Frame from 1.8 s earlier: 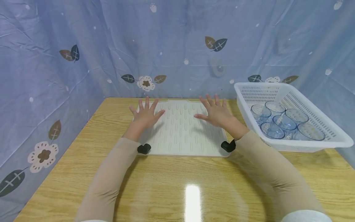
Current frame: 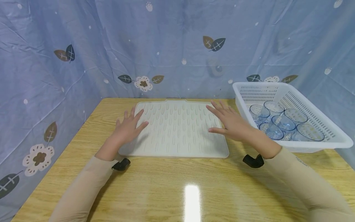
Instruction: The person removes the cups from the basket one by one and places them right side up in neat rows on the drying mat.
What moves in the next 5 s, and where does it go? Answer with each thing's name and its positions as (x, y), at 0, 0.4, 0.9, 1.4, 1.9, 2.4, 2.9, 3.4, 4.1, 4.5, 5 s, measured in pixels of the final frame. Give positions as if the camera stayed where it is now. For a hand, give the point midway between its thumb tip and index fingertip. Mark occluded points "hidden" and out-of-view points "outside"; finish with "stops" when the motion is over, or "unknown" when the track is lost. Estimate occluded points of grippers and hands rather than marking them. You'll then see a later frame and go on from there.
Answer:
left hand: (146, 115) (141, 118) (138, 120) (138, 126) (137, 129) (136, 130) unknown
right hand: (209, 117) (223, 116) (245, 116) (256, 120) (259, 122) (261, 128) (265, 132) (263, 131) (266, 132) (267, 131) (267, 127)

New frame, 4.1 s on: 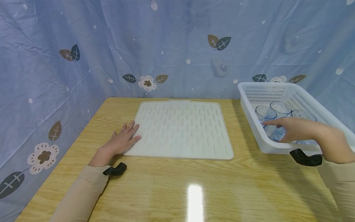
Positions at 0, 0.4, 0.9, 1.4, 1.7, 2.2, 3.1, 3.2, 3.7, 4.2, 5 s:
clear blue glass cup: (273, 133) (274, 132) (275, 130) (277, 127) (277, 126) (280, 124) (281, 117) (279, 116) (277, 110) (260, 108) (223, 109)
right hand: (272, 134) (273, 133) (274, 128) (274, 124) (276, 123) (279, 123) (280, 113) (278, 113) (274, 106) (257, 103) (219, 105)

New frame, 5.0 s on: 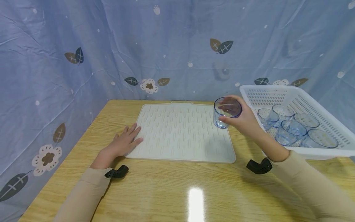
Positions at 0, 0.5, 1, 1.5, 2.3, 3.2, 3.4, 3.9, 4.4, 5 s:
clear blue glass cup: (226, 112) (207, 112) (189, 112) (175, 115) (164, 113) (161, 115) stops
right hand: (222, 107) (203, 108) (186, 108) (172, 110) (162, 107) (159, 109) (159, 110) (157, 111) (158, 111) (165, 110)

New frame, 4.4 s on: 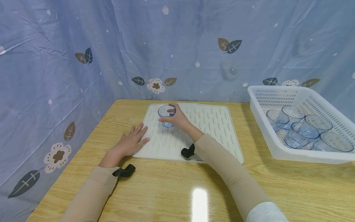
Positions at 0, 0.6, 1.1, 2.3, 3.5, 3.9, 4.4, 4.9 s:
right hand: (165, 111) (172, 110) (179, 107) (209, 113) (278, 112) (290, 117) (292, 123) (294, 126)

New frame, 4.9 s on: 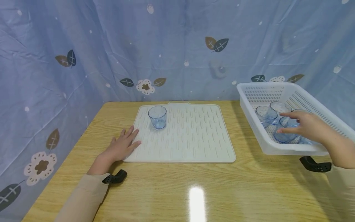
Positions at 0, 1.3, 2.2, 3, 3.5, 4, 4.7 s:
clear blue glass cup: (287, 131) (287, 131) (283, 130) (283, 130) (283, 126) (284, 123) (288, 116)
right hand: (282, 123) (281, 127) (283, 127) (282, 129) (283, 123) (284, 121) (284, 110)

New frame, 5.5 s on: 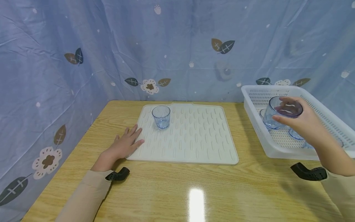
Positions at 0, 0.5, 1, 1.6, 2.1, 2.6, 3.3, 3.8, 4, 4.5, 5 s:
clear blue glass cup: (282, 112) (264, 107) (246, 105) (228, 109) (213, 111) (199, 117) (192, 116) stops
right hand: (278, 108) (262, 102) (242, 100) (225, 105) (210, 107) (195, 113) (189, 112) stops

